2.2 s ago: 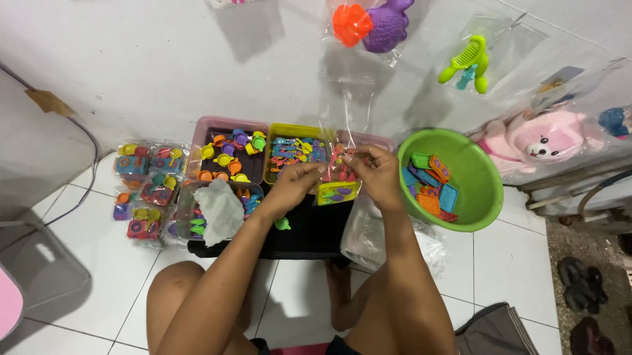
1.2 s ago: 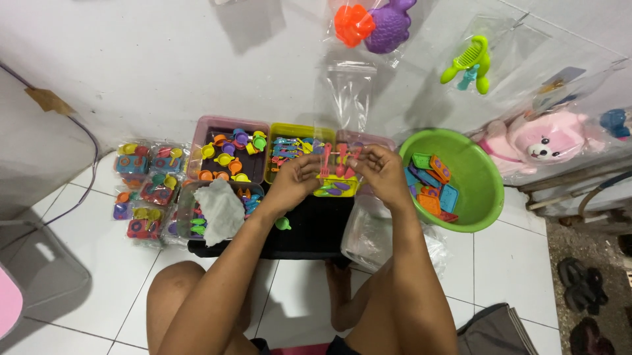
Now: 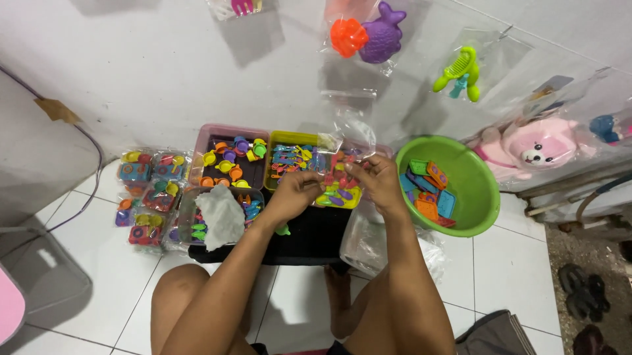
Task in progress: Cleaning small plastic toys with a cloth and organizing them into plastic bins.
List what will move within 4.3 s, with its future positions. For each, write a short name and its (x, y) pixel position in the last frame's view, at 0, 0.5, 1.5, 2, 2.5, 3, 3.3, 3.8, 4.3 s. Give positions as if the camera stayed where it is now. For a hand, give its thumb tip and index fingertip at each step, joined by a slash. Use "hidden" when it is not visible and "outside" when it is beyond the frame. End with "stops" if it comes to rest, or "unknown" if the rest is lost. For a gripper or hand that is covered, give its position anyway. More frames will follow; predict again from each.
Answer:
clear bag with yellow toy stove set: (341, 182) (337, 181) (333, 186) (333, 191) (336, 187) (328, 184) (324, 182) (321, 182) (335, 189)
left hand: (319, 191)/(325, 182) (317, 191)/(329, 172) (317, 195)/(327, 175) (318, 186)/(326, 185) (329, 183)/(329, 178) (317, 170)/(315, 169) (312, 175)/(312, 177) (315, 170)/(312, 169) (327, 191)/(326, 187)
right hand: (349, 167)/(354, 164) (352, 160)/(351, 155) (336, 173)/(340, 165) (331, 183)/(333, 175) (344, 164)/(341, 161) (345, 173)/(349, 166) (339, 175)/(342, 168) (341, 169)/(344, 165) (413, 153)/(389, 145)

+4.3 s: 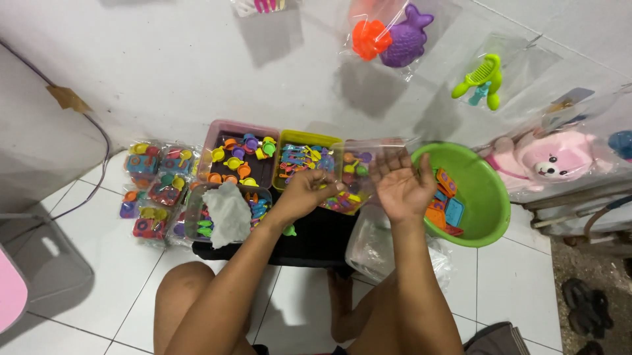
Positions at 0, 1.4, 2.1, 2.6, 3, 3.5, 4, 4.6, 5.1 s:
clear bag with yellow toy stove set: (348, 189) (333, 200) (283, 193) (314, 210) (329, 233) (340, 237) (341, 217) (342, 205) (343, 207)
light green toy pot: (289, 231) hidden (286, 228) (315, 214) (363, 191) (380, 200) (386, 192) (375, 176) (372, 188)
left hand: (340, 191)/(338, 187) (333, 190)/(336, 181) (275, 174)/(281, 168) (310, 198)/(315, 193) (331, 218)/(334, 213) (342, 211)/(344, 211) (352, 192)/(351, 191) (355, 176)/(354, 170) (357, 174)/(361, 170)
right hand: (428, 158)/(404, 148) (355, 174)/(367, 169) (294, 222)/(299, 224) (330, 182)/(334, 177) (370, 169)/(372, 163) (365, 194)/(374, 175) (369, 168)/(372, 165) (369, 154)/(372, 155) (370, 156)/(370, 151)

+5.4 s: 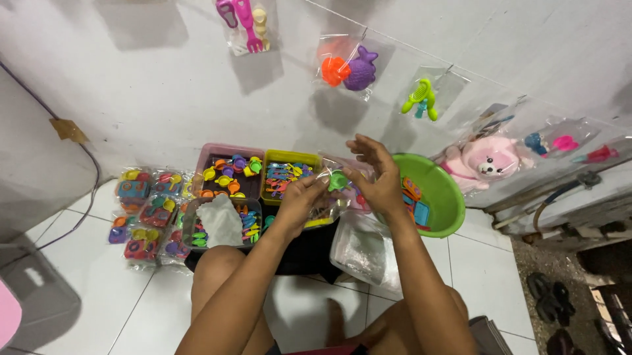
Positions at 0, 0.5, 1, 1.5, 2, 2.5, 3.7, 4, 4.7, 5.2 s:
clear bag with yellow toy stove set: (324, 205) (326, 197) (322, 189) (324, 169) (312, 179) (309, 173) (293, 172) (297, 174) (310, 179) (308, 182)
light green toy pot: (338, 180) (337, 175) (334, 168) (339, 138) (322, 172) (321, 167) (304, 163) (309, 166) (321, 180) (319, 177)
teal toy frying pan: hidden hidden hidden (272, 218) (272, 218) (272, 218) (288, 214) (349, 148) (336, 83) (301, 158)
left hand: (327, 180)/(330, 177) (324, 173)/(325, 167) (330, 193)/(321, 165) (322, 194)/(322, 173) (309, 187)/(312, 174) (307, 184)/(311, 165) (289, 180)/(291, 150) (295, 182)/(297, 153) (303, 193)/(311, 163) (300, 190)/(306, 164)
right hand: (341, 169)/(356, 136) (336, 162)/(337, 158) (341, 154)/(339, 155) (348, 120)/(348, 120) (345, 132)/(353, 117) (340, 149)/(332, 146) (292, 213)/(293, 213) (364, 156)/(361, 151) (342, 94)/(351, 88) (353, 98)/(353, 82)

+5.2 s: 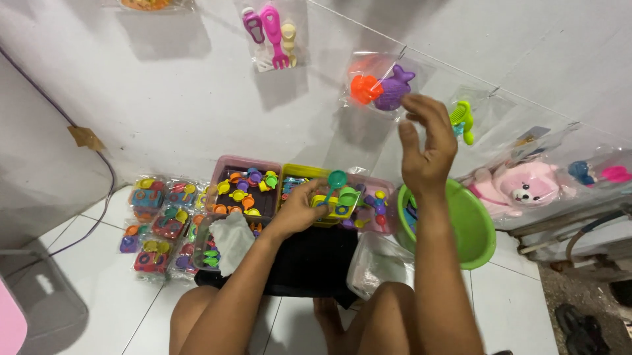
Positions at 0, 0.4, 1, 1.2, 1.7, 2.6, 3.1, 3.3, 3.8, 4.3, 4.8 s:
left hand: (327, 209)/(334, 182) (333, 212)/(340, 187) (343, 202)/(339, 181) (343, 197)/(335, 179) (335, 184)/(334, 176) (327, 175)/(331, 169) (319, 169)/(321, 164) (318, 170)/(318, 162) (320, 171)/(316, 165) (323, 179)/(322, 166) (321, 179)/(319, 174)
right hand: (404, 120)/(402, 101) (361, 173)/(357, 160) (354, 185)/(356, 173) (350, 185)/(353, 178) (356, 174)/(356, 172) (363, 174)/(364, 170) (357, 177)/(359, 171) (356, 178)/(360, 173) (356, 178)/(361, 174) (351, 182)/(355, 172) (352, 181)/(354, 177)

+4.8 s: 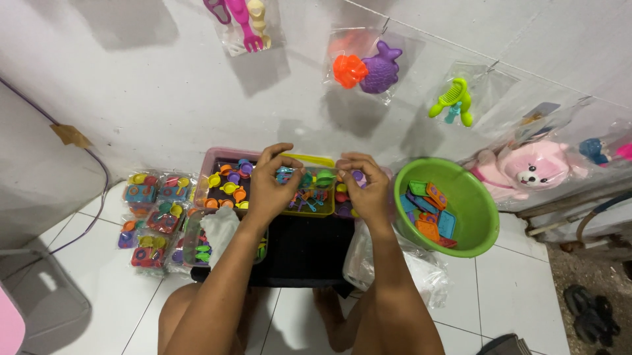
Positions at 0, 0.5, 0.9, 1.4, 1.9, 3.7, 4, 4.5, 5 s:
clear bag with yellow toy stove set: (317, 181) (326, 193) (324, 182) (321, 173) (250, 139) (148, 234) (110, 230) stops
light green toy pot: (325, 177) (331, 184) (332, 169) (330, 159) (256, 126) (153, 229) (118, 222) stops
teal toy frying pan: (305, 179) (312, 182) (310, 169) (307, 162) (224, 136) (139, 225) (116, 214) stops
grey and lilac cloth: (220, 232) (220, 232) (220, 232) (220, 232) (220, 232) (220, 232) (220, 232) (242, 252) (247, 231)
left hand: (303, 171)/(300, 166) (320, 183)/(310, 153) (320, 180)/(315, 166) (314, 181)/(304, 160) (236, 156)/(223, 138) (129, 244)/(116, 241) (191, 249)/(182, 236) (243, 261)/(245, 258) (234, 250)/(236, 250)
right hand: (338, 170)/(340, 167) (342, 167)/(350, 156) (346, 165)/(354, 146) (331, 184)/(344, 154) (373, 167)/(359, 168) unknown

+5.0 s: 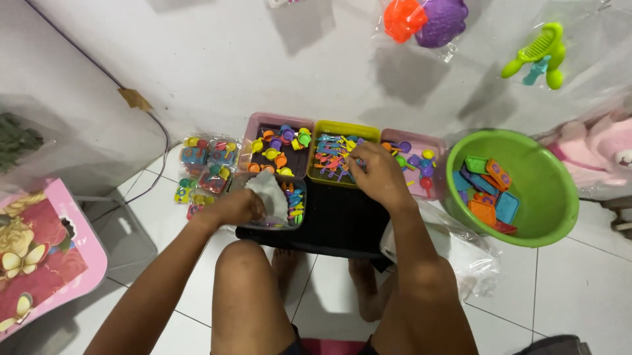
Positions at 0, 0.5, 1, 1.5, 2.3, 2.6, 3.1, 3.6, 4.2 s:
grey and lilac cloth: (267, 197) (307, 166) (295, 163) (299, 146) (284, 134) (280, 132) (262, 115) (254, 121) (252, 123)
purple toy stove: (481, 182) (481, 182) (481, 182) (440, 159) (412, 142) (433, 128) (247, 111) (265, 107) (256, 127)
left hand: (255, 218)/(257, 218) (290, 130)/(292, 127) (283, 111)/(306, 122) (294, 114)/(314, 125) (285, 112)/(305, 119) (283, 105)/(306, 111) (259, 95)/(284, 97) (255, 103)/(280, 102) (252, 108)/(274, 106)
right hand: (348, 161)/(348, 157) (313, 169)/(323, 120) (302, 162)/(298, 121) (404, 102)/(405, 97) (409, 147)/(413, 143) (438, 127)/(440, 124) (259, 137)/(262, 132) (261, 131)/(268, 115) (254, 152)/(265, 107)

